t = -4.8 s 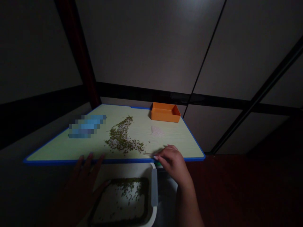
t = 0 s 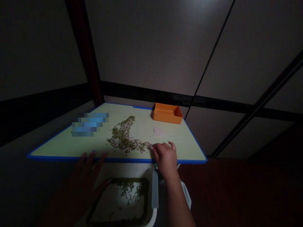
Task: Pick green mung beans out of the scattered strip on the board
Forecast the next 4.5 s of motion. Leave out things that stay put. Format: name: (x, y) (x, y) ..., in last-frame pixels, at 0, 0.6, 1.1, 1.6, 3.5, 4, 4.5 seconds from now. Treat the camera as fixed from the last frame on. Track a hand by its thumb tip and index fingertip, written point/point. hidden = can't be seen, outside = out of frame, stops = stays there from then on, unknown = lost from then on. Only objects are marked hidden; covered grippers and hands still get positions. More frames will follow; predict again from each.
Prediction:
small clear plastic scraper: (150, 147) (148, 143) (150, 144) (154, 142) (150, 149) (158, 143) (155, 146)
right hand: (153, 148)/(152, 150) (152, 146)/(151, 149) (153, 146)/(152, 149) (157, 145)/(156, 148) (156, 149)/(153, 151) (164, 143)/(161, 139) (162, 145)/(157, 142)

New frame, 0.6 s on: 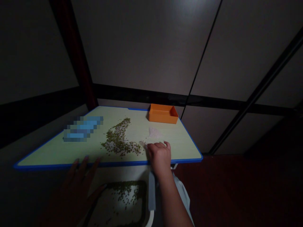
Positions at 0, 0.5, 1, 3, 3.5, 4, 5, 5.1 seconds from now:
small clear plastic scraper: (144, 145) (146, 146) (150, 143) (146, 151) (154, 144) (151, 148) (151, 153) (151, 154)
right hand: (148, 148)/(147, 150) (149, 148)/(148, 151) (153, 147)/(153, 150) (152, 151)/(149, 152) (160, 144)/(157, 140) (158, 146)/(153, 143) (159, 151)/(154, 148) (159, 151)/(154, 148)

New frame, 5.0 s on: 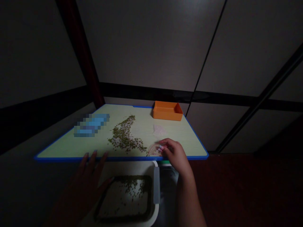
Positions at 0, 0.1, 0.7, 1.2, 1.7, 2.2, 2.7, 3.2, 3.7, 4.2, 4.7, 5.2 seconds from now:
small clear plastic scraper: (155, 149) (156, 150) (155, 150) (154, 150) (153, 150) (151, 148) (149, 150) (157, 146) (153, 149) (152, 150) (157, 146) (163, 141)
right hand: (163, 147)/(158, 144) (163, 147)/(158, 145) (163, 148)/(158, 145) (160, 148)/(155, 145) (160, 149)/(154, 146) (158, 147)/(153, 144) (156, 148)/(150, 145) (163, 145)/(159, 142) (160, 148)/(155, 144) (159, 149)/(154, 146) (163, 146)/(160, 143) (168, 142)/(167, 138)

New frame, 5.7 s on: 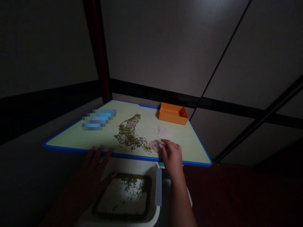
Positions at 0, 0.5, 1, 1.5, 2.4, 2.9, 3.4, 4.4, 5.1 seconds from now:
small clear plastic scraper: (156, 146) (155, 148) (151, 150) (158, 147) (157, 151) (158, 150) (152, 151) (157, 149) (157, 150)
right hand: (162, 146)/(159, 141) (163, 148)/(159, 144) (159, 150)/(154, 146) (166, 147)/(163, 143) (165, 149)/(160, 147) (166, 148)/(161, 146) (160, 150)/(155, 147) (165, 149)/(161, 145) (165, 149)/(162, 146)

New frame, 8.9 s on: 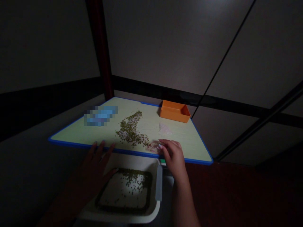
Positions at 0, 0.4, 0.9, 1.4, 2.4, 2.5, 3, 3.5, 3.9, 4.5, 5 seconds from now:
small clear plastic scraper: (155, 146) (155, 147) (155, 148) (157, 146) (160, 148) (158, 147) (161, 142) (161, 143) (162, 134) (159, 132) (161, 134)
right hand: (162, 146)/(157, 143) (162, 146)/(157, 143) (161, 147)/(157, 144) (164, 145)/(160, 143) (165, 151)/(163, 153) (162, 151)/(159, 152) (166, 145)/(163, 147) (166, 147)/(163, 150) (166, 138)/(164, 139) (168, 132)/(166, 128) (167, 135)/(165, 131)

